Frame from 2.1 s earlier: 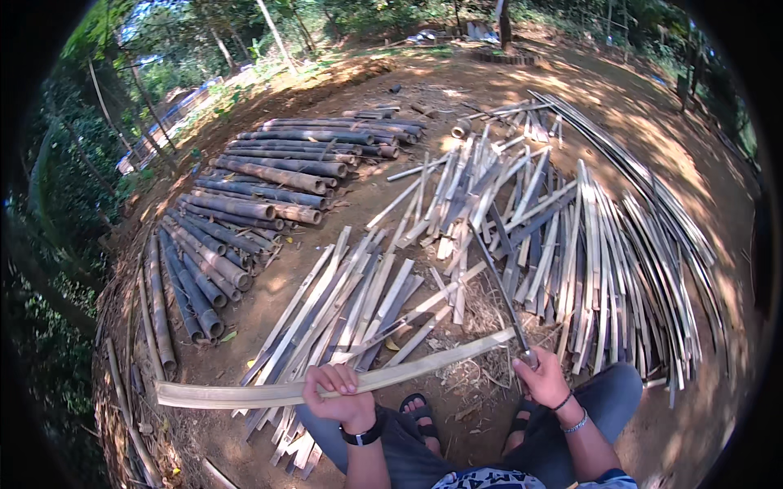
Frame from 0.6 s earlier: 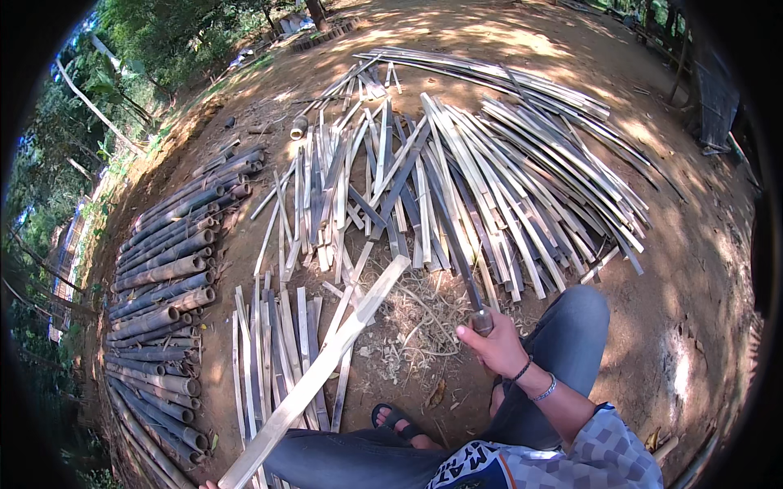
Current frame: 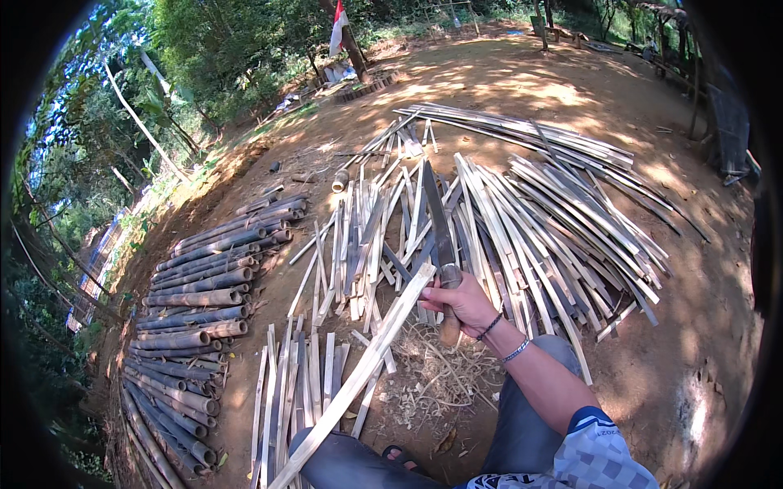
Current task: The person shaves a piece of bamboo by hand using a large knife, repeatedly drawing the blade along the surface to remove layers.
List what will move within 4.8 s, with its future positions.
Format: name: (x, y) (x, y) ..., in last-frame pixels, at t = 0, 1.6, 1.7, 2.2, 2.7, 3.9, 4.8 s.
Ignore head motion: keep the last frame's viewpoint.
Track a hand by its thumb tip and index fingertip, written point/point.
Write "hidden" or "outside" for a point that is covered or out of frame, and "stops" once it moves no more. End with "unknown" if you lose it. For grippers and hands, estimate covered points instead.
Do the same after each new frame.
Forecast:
large knife with wooden handle: (440, 238) (487, 217) (487, 217) (499, 216) (511, 204) (446, 205) (406, 336)
long pale bamboo strip: (349, 391) (365, 397) (365, 397) (367, 405) (368, 408) (361, 410) (398, 404)
left hand: outside (275, 483)/(256, 481) (275, 483)/(256, 481) (272, 482)/(256, 481) (256, 475)/(253, 471) (401, 377)/(393, 357) (410, 404)/(413, 408)
right hand: (425, 291)/(434, 286) (459, 300)/(472, 292) (459, 299)/(472, 292) (464, 285)/(472, 285) (484, 268)/(496, 275) (433, 268)/(444, 265) (467, 365)/(495, 345)

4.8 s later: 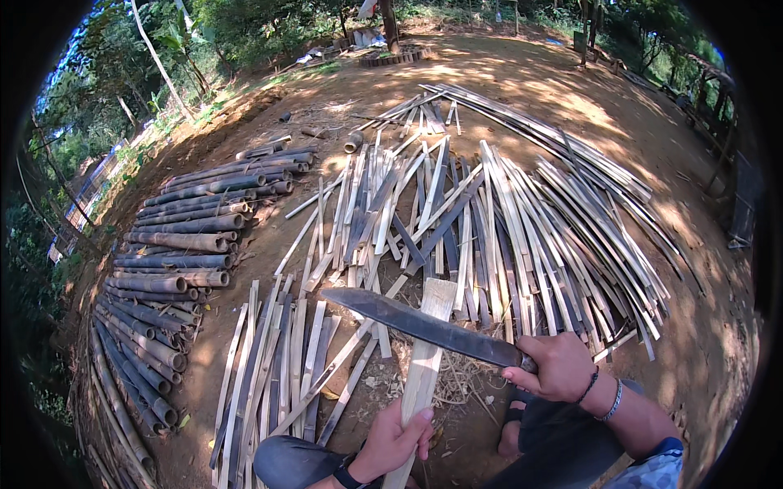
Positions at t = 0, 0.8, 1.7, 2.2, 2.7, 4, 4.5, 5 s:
large knife with wooden handle: (434, 331) (436, 326) (438, 328) (442, 328) (468, 285) (468, 268) (559, 203) (349, 320)
long pale bamboo strip: (414, 410) (413, 408) (410, 408) (413, 411) (390, 388) (396, 407) (429, 398) (417, 401)
left hand: (430, 412)/(429, 416) (428, 410)/(426, 412) (425, 409)/(422, 411) (428, 403)/(418, 405) (410, 404)/(407, 399) (413, 398)/(414, 404) (452, 360)/(436, 354) (476, 306)/(466, 300)
right hand: (504, 376)/(531, 356) (507, 365)/(536, 347) (504, 361)/(534, 347) (500, 357)/(531, 347) (505, 328)/(528, 331) (535, 339)/(550, 325) (575, 264)/(573, 293) (452, 424)/(463, 389)

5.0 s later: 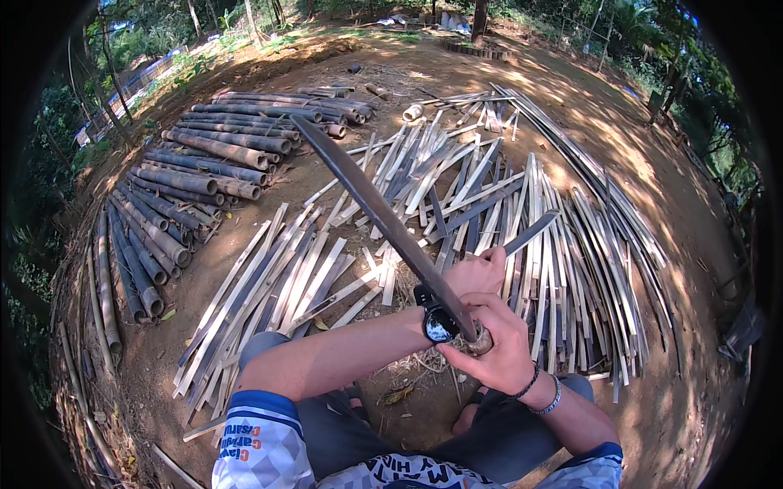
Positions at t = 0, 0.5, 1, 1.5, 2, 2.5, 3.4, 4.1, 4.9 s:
large knife with wooden handle: (391, 230) (460, 184) (450, 194) (441, 200) (513, 211) (469, 264) (458, 269) (453, 274) (473, 255)
long pale bamboo strip: (410, 336) (428, 314) (435, 305) (430, 307) (407, 319) (407, 336) stops
left hand: (486, 269)/(480, 260) (506, 273)/(500, 254) (506, 277)/(502, 255) (504, 278)/(500, 257) (443, 301)/(442, 293) (427, 329)/(427, 328) (433, 337)/(420, 333) (432, 336)/(425, 334) (432, 331)/(432, 326)
right hand: (444, 349)/(463, 318) (462, 366)/(481, 331) (471, 367)/(491, 337) (466, 369)/(487, 338) (532, 307)/(549, 307) (505, 316)/(527, 320) (499, 303)/(519, 314) (494, 313)/(515, 322) (499, 315)/(520, 323)

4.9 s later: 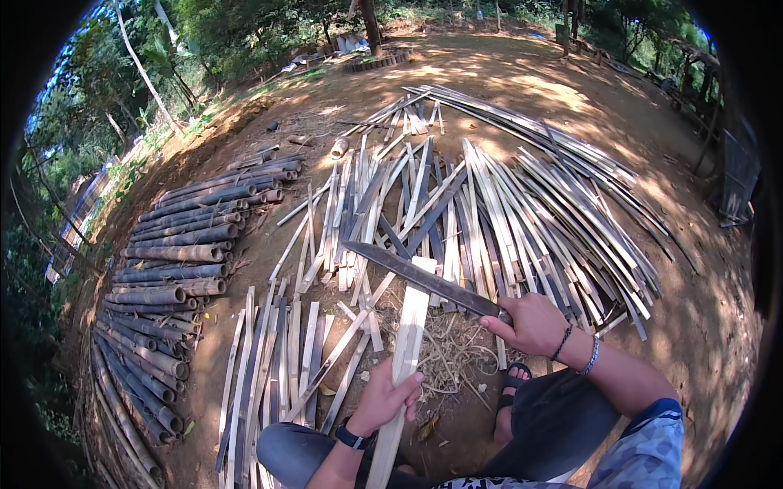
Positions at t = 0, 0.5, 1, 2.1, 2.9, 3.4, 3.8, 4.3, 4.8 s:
large knife with wooden handle: (431, 282) (431, 269) (424, 282) (438, 268) (420, 306) (429, 281) (411, 320) (429, 281) (428, 281)
right hand: (481, 332)/(508, 326) (485, 322)/(511, 316) (483, 321)/(508, 312) (483, 314)/(509, 313) (479, 331)/(502, 325) (475, 331)/(501, 326) (471, 340)/(496, 334) (472, 324)/(499, 323) (477, 317)/(506, 317)

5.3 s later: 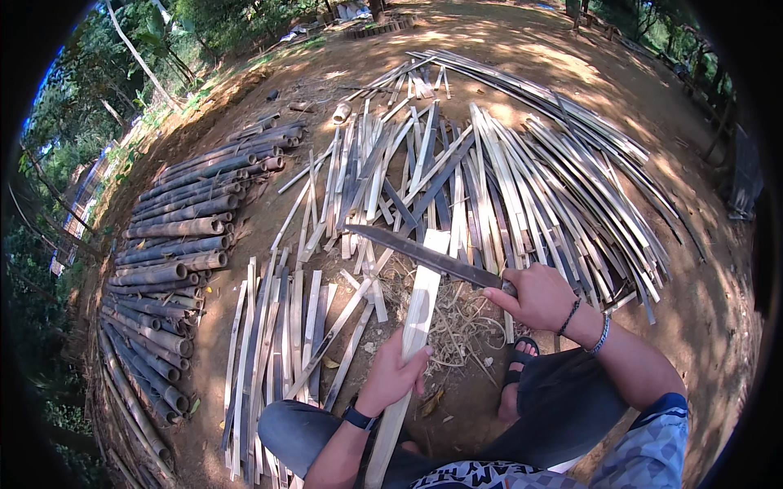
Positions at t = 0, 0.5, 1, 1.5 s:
large knife with wooden handle: (433, 258) (426, 270) (477, 214) (433, 249)
right hand: (490, 295)/(519, 293) (487, 293)/(518, 293) (511, 261)/(530, 282) (488, 299)/(517, 296)

